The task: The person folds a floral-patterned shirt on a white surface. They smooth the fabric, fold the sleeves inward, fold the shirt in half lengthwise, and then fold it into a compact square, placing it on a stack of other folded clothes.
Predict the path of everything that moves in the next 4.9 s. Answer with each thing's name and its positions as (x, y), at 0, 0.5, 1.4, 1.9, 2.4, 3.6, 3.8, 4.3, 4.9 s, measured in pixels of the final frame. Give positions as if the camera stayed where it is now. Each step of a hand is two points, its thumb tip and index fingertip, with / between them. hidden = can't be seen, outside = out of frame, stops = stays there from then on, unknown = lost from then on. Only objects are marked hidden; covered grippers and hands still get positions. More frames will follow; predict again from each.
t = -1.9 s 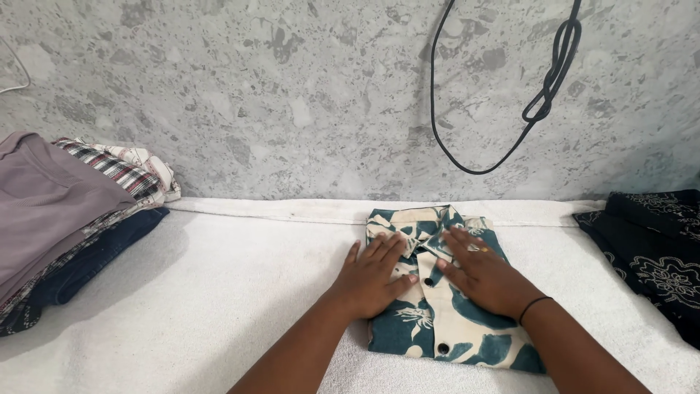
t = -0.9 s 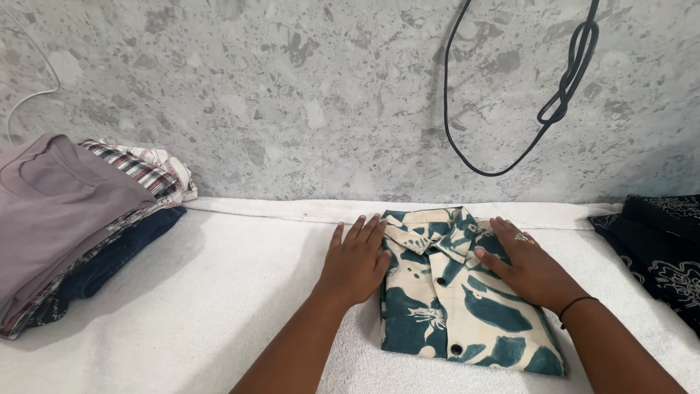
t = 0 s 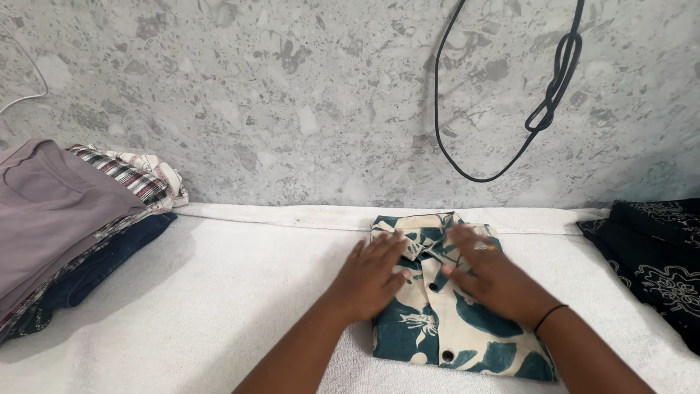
left hand: (408, 273)/(403, 239) (398, 271)/(395, 242) (416, 277)/(406, 239) (397, 260)/(377, 227) (385, 262)/(373, 232) (410, 279)/(392, 243) (390, 265)/(371, 233) (409, 277)/(393, 242) (414, 285)/(391, 243)
right hand: (445, 270)/(454, 231) (431, 334)/(420, 255) (453, 262)/(464, 235) (469, 256)/(486, 230) (470, 262)/(485, 235) (453, 269)/(463, 240) (470, 260)/(483, 234) (444, 272)/(455, 240) (443, 274)/(450, 242)

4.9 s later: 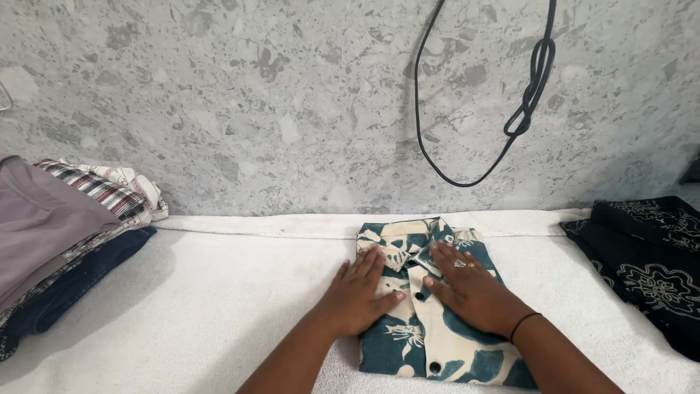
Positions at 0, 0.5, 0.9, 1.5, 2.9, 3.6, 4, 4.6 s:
left hand: (401, 294)/(377, 253) (400, 288)/(383, 244) (371, 275)/(353, 243) (386, 286)/(364, 248) (411, 298)/(391, 256) (408, 295)/(396, 256) (383, 274)/(360, 243) (411, 293)/(398, 254)
right hand: (429, 282)/(436, 249) (434, 275)/(444, 242) (453, 268)/(465, 240) (446, 274)/(453, 246) (429, 278)/(438, 247) (428, 280)/(429, 251) (450, 268)/(461, 242) (450, 270)/(462, 242)

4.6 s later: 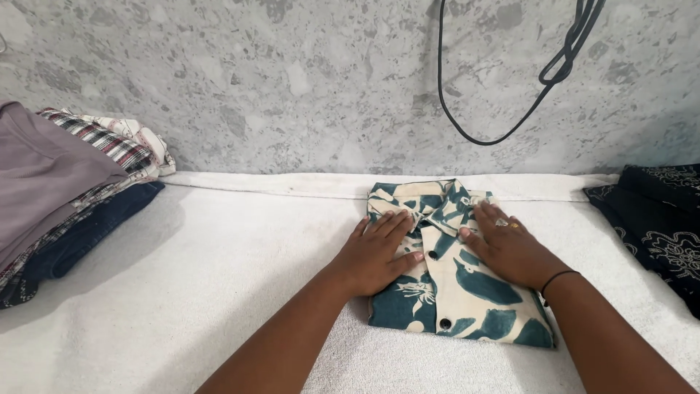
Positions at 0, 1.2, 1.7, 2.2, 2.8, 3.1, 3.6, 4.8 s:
left hand: (421, 256)/(408, 217) (411, 250)/(393, 211) (414, 253)/(406, 214) (411, 250)/(402, 209) (402, 244)/(395, 208) (407, 251)/(399, 213) (427, 266)/(418, 220) (413, 267)/(386, 212)
right hand: (461, 235)/(476, 208) (451, 239)/(459, 209) (442, 240)/(448, 209) (452, 232)/(462, 203) (453, 234)/(464, 203) (440, 294)/(445, 219) (439, 248)/(445, 212) (455, 281)/(474, 214)

